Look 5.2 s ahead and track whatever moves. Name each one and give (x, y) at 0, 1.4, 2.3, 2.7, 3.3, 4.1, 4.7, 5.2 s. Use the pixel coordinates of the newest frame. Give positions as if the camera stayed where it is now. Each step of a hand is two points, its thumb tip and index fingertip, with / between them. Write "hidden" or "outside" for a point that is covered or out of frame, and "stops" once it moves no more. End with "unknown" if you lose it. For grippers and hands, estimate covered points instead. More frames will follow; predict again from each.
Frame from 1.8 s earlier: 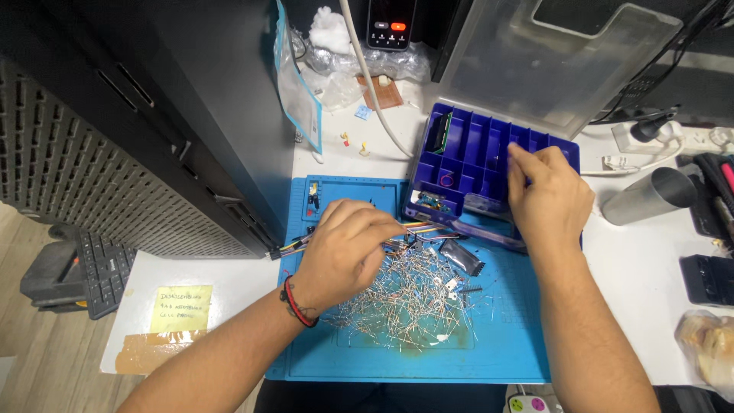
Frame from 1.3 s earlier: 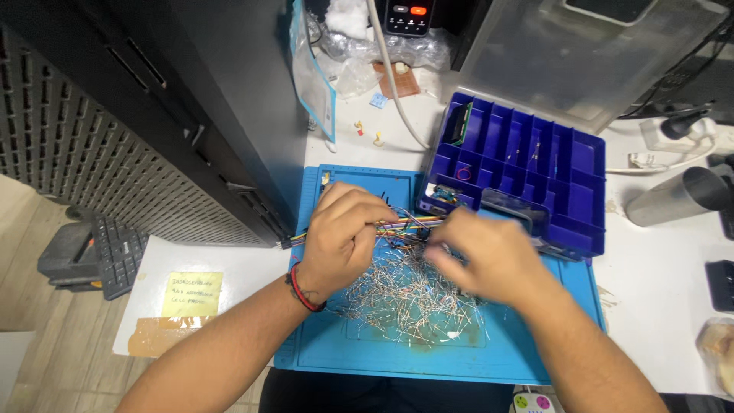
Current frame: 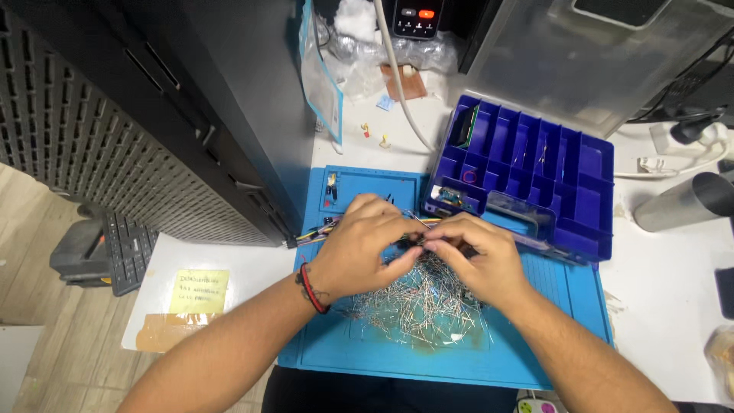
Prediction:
small resistor with wire leads: (423, 241) (426, 243) (424, 236) (427, 241) (428, 250) (431, 250) stops
left hand: (416, 249)/(424, 230) (411, 241)/(415, 241) (421, 246)/(419, 237) (421, 240)/(420, 235) (425, 248)/(427, 244) (424, 247)/(425, 243) (424, 253)/(421, 250) (425, 248)/(426, 246)
right hand: (426, 244)/(424, 237) (433, 251)/(439, 240) (435, 241)/(439, 242) (436, 248)/(444, 238) (429, 250)/(432, 250) (431, 251)/(438, 251) stops

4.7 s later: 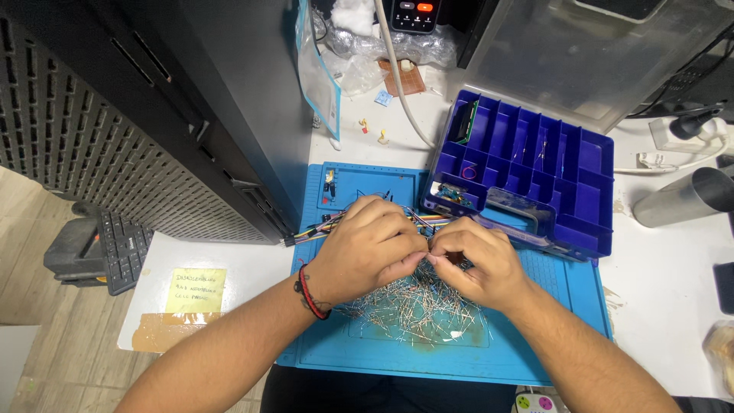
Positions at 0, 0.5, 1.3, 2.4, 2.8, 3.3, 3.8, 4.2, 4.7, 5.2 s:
small resistor with wire leads: (429, 254) (432, 251) (430, 242) (428, 245) (429, 244) (433, 242) (434, 239) (436, 239) (433, 248) (434, 248)
right hand: (428, 253)/(433, 256) (430, 248)/(435, 252) (437, 244)/(444, 243) (429, 247)/(432, 248) (433, 241)/(431, 244) (439, 237)/(436, 240) (443, 235)/(437, 239) (442, 251)/(451, 236) (434, 248)/(438, 248) (434, 245)/(438, 245)

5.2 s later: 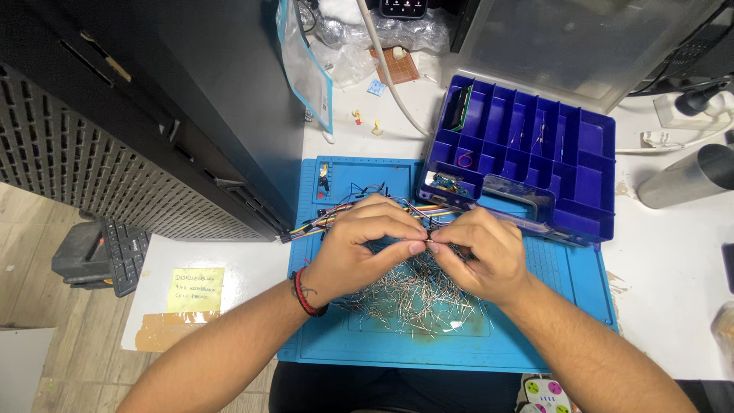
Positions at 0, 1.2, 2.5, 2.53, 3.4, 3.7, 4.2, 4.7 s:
small resistor with wire leads: (428, 240) (427, 240) (430, 249) (430, 250) (429, 249) (460, 222) (545, 126) hidden
left hand: (424, 245)/(427, 239) (422, 245)/(431, 236) (422, 247)/(428, 246) (422, 248)/(428, 246) (421, 245)/(427, 242) (419, 237)/(419, 202) (390, 221)/(407, 204) (350, 203)/(358, 184)
right hand: (428, 236)/(432, 236) (425, 236)/(428, 237) (431, 244)/(438, 250) (431, 244)/(438, 250) (430, 245)/(437, 253) (464, 216)/(471, 228) (551, 131)/(554, 125) (414, 251)/(415, 242)

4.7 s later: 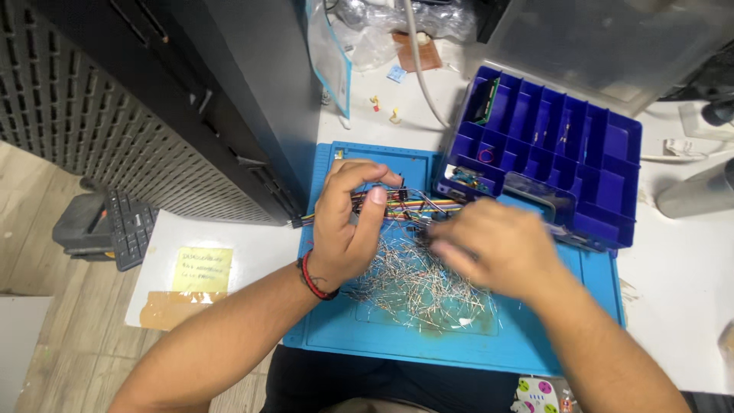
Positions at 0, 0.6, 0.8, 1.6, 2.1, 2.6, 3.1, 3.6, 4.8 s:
small resistor with wire leads: hidden hidden (396, 264) (444, 222) (436, 225) (440, 225) (441, 227) (440, 224) (447, 220)
left hand: (375, 190)/(385, 172) (379, 186)/(384, 167) (382, 185)/(385, 166) (437, 235)/(442, 214) (430, 224)/(432, 223) (435, 226)/(433, 226) (434, 225)/(441, 223) (433, 223)/(441, 222) (434, 223)/(450, 222)
right hand: (433, 245)/(433, 235) (398, 278)/(401, 257) (398, 273)/(403, 260) (445, 224)/(451, 211) (440, 228)/(448, 212) (443, 225)/(446, 217) (445, 223)/(444, 224) (445, 222)/(445, 224) (455, 214)/(455, 218)

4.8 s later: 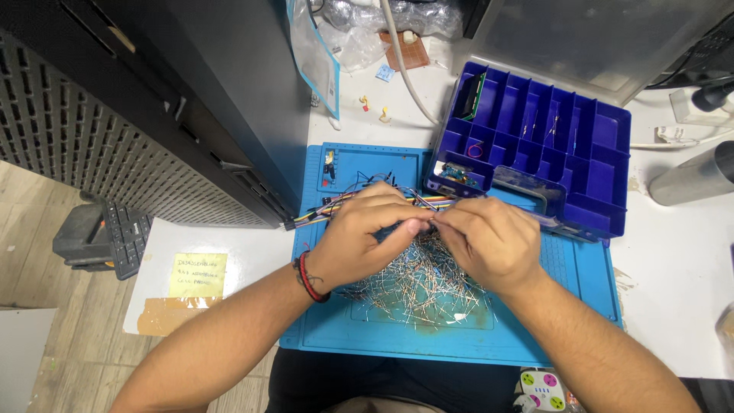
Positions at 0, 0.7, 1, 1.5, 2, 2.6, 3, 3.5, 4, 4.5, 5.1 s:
small resistor with wire leads: (434, 218) (428, 240) (424, 231) (433, 224) stops
left hand: (419, 221)/(435, 219) (427, 234)/(429, 234) (419, 228)/(416, 229) (421, 224)/(428, 219) stops
right hand: (441, 212)/(442, 215) (423, 229)/(430, 229) (426, 231)/(435, 227) (438, 220)/(440, 222) (430, 218)/(427, 221) (434, 218)/(433, 223) (430, 222)/(432, 222) stops

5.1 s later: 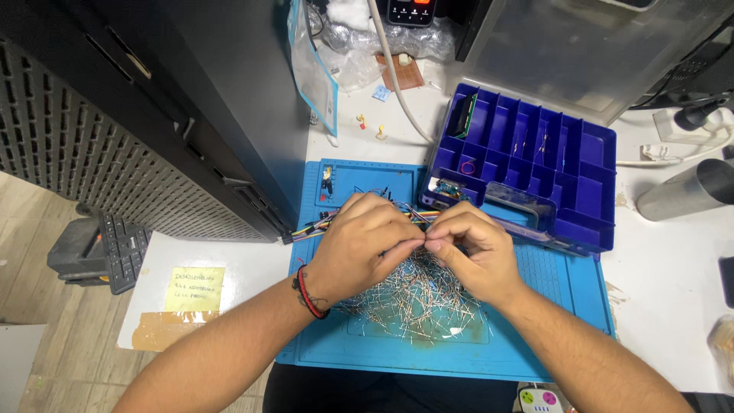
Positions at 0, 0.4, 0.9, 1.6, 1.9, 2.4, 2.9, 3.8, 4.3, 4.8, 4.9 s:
small resistor with wire leads: (425, 239) (426, 236) (425, 236) (429, 234) (423, 237) (431, 229) (536, 129) hidden hidden hidden hidden
left hand: (419, 240)/(423, 236) (419, 239)/(423, 235) (419, 239)/(422, 233) (418, 234)/(424, 230) (418, 240)/(423, 232) (420, 237)/(426, 223) (403, 226)/(405, 194) (353, 190)/(350, 172) (400, 234)/(390, 239) (389, 248)/(393, 240) (392, 244)/(394, 239)
right hand: (428, 237)/(431, 238) (426, 237)/(428, 236) (428, 234)/(426, 234) (433, 234)/(438, 216) (416, 253)/(431, 207) (425, 242)/(446, 200) (522, 148)/(559, 101) (427, 248)/(435, 239) (425, 253)/(432, 255) (417, 249)/(429, 254) (420, 245)/(429, 245)

